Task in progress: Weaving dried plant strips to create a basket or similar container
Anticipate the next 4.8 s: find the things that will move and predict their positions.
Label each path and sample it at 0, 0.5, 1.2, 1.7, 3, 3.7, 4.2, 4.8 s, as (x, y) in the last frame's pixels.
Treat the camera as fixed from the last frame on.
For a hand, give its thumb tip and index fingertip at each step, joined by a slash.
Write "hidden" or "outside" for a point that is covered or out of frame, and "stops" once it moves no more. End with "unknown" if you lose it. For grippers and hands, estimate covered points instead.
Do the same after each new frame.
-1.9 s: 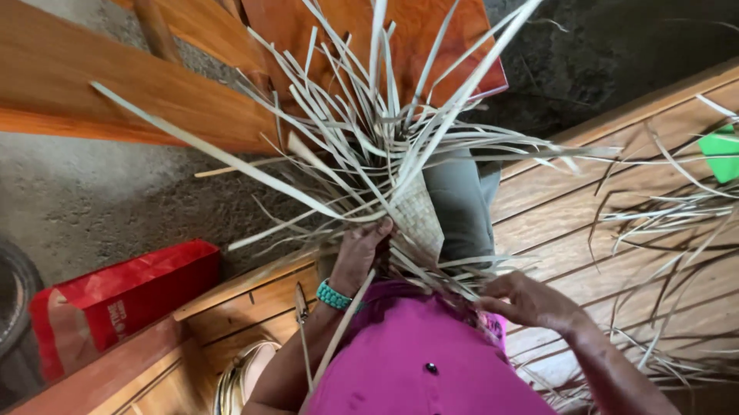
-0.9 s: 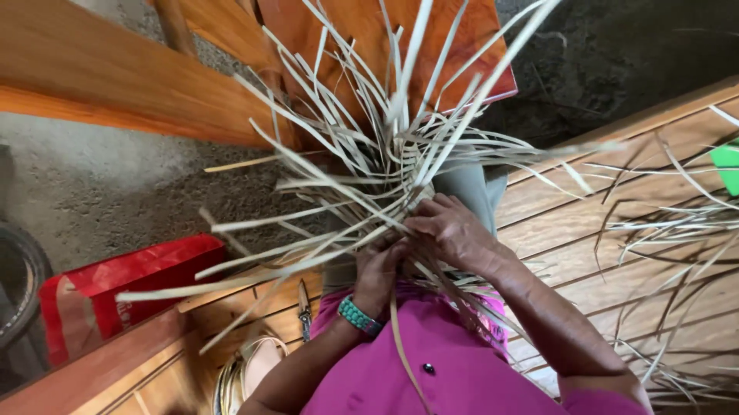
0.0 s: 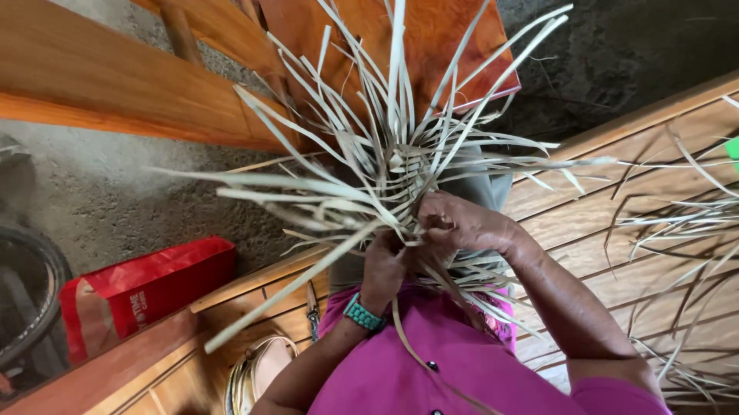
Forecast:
left hand: (413, 244)/(410, 243) (415, 235)/(417, 232) (398, 238)/(404, 232) (393, 252)/(403, 234) (290, 283)/(283, 274) (400, 244)/(409, 240) (399, 236)/(405, 236) (405, 236)/(407, 232)
right hand: (423, 233)/(422, 228) (422, 228)/(417, 224) (467, 285)/(435, 206) (427, 243)/(404, 214) (406, 226)/(397, 222) (416, 244)/(400, 237) (406, 237)/(396, 227) (405, 228)/(395, 217)

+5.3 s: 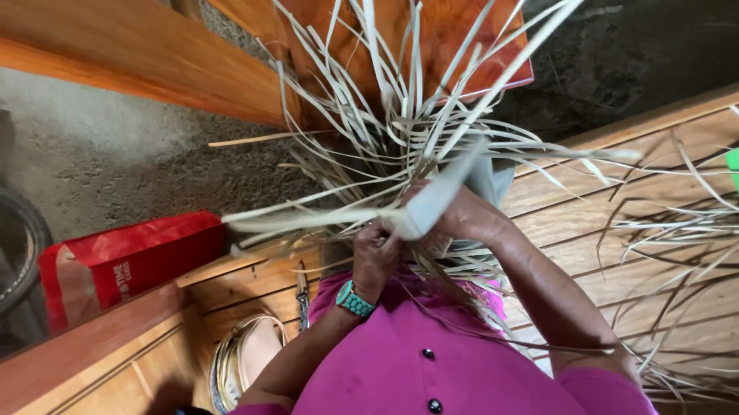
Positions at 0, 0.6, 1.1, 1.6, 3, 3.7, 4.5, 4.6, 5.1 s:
partly woven straw basket: (413, 182) (421, 196) (425, 180) (424, 179) (417, 180) (415, 189) (409, 180) stops
right hand: (411, 213)/(405, 206) (422, 257)/(420, 256) (414, 225)/(410, 211) (432, 230)/(432, 222) (413, 224)/(410, 226) (415, 240)/(406, 226) (405, 231)/(399, 214) (400, 226)/(394, 210) (411, 219)/(410, 217)

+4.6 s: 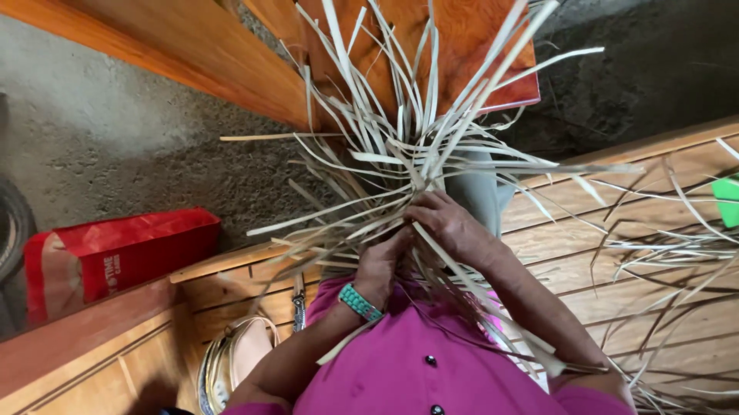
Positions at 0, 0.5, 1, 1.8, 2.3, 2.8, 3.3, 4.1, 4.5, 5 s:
partly woven straw basket: (420, 184) (421, 187) (433, 202) (422, 199) (469, 217) outside outside (659, 203) (619, 190) (578, 196)
left hand: (414, 239)/(407, 231) (408, 228)/(409, 223) (406, 223)/(404, 235) (392, 232)/(399, 226) (465, 236)/(467, 237) (410, 196)/(416, 189) (538, 178)/(551, 119) (546, 238)/(553, 151) (535, 232)/(531, 145) (509, 252)/(501, 162)
right hand: (406, 229)/(402, 213) (418, 223)/(417, 222) (393, 290)/(379, 268) (425, 218)/(424, 208) (477, 227)/(489, 211) outside outside (738, 292)/outside (659, 250)/(729, 190) (737, 261)/(696, 193)

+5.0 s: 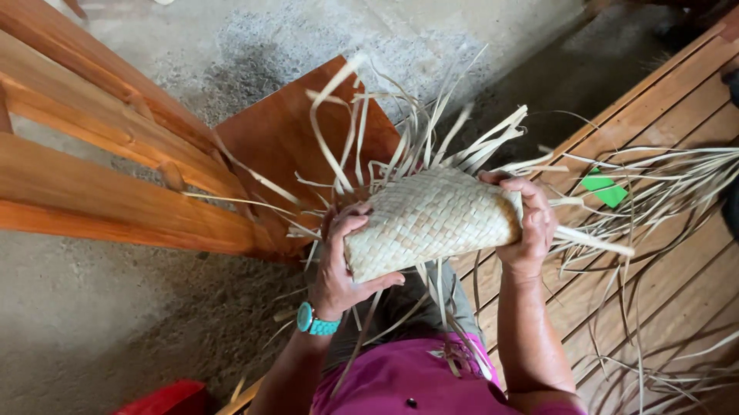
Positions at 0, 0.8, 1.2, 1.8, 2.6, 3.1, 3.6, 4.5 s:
partly woven straw basket: (430, 217) (402, 238) (393, 248) (399, 252) (379, 256) (386, 250) (385, 249) (360, 264)
left hand: (410, 276)/(367, 216) (382, 278)/(354, 239) (380, 286)/(364, 237) (377, 281)/(372, 258) (357, 256)/(355, 245) (366, 312)/(351, 254) (363, 289)/(360, 273) (356, 311)/(333, 278)
right hand: (537, 216)/(501, 184) (448, 275)/(451, 212) (436, 279)/(444, 234) (426, 275)/(433, 245) (412, 291)/(404, 233) (434, 264)/(424, 225) (432, 261)/(420, 248) (381, 332)/(370, 247)

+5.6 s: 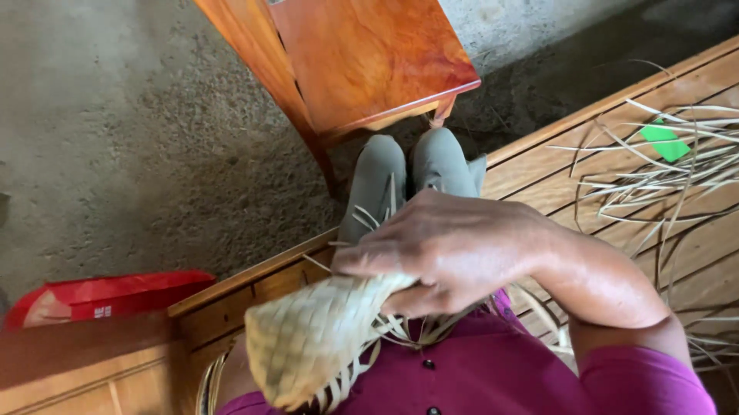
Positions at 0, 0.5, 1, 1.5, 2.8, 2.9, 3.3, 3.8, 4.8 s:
partly woven straw basket: (335, 317) (367, 126) (423, 167) (416, 166) (407, 154) (407, 157) (403, 164) (401, 165) (389, 147)
left hand: (401, 217)/(417, 213) (269, 209)/(278, 204) (150, 214)/(132, 196) (379, 229)/(393, 185) (401, 219)/(397, 220) (385, 214)/(379, 217) (382, 222)/(367, 220) (370, 218)/(362, 219) (374, 214)/(372, 210)
right hand: (395, 303)/(341, 268) (419, 132)/(412, 92) (437, 168)/(442, 163) (424, 170)/(434, 156) (403, 226)/(398, 214) (403, 224)/(399, 216) (416, 219)/(407, 227) (428, 214)/(418, 222) (380, 151)/(431, 112)

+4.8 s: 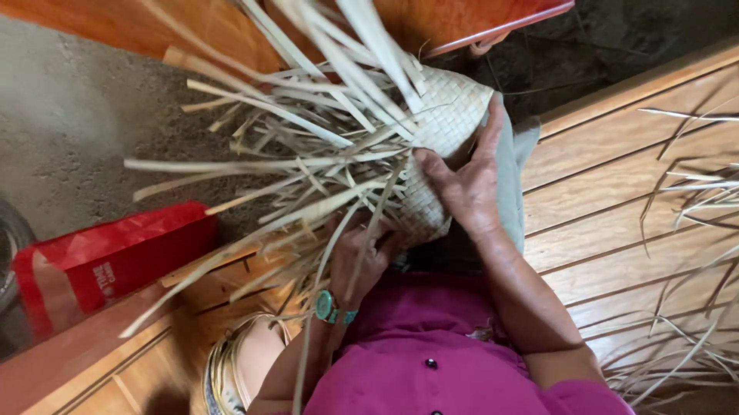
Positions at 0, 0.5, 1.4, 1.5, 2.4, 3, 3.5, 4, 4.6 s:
partly woven straw basket: (430, 144) (448, 162) (442, 156) (439, 157) (434, 156) (432, 151) (430, 150) (433, 165) (434, 166)
left hand: (396, 231)/(395, 226) (404, 236)/(390, 242) (407, 229)/(404, 222) (389, 213)/(377, 208) (397, 207)/(380, 188) (402, 215)/(389, 213) (414, 210)/(404, 209) (401, 217)/(401, 204) (396, 219)/(394, 218)
right hand: (416, 150)/(503, 97) (479, 166)/(499, 135) (433, 236)/(429, 234) (432, 236)/(429, 235) (431, 231)/(427, 227) (393, 224)/(409, 174) (375, 210)/(361, 175) (634, 68)/(620, 70) (498, 318)/(470, 313)

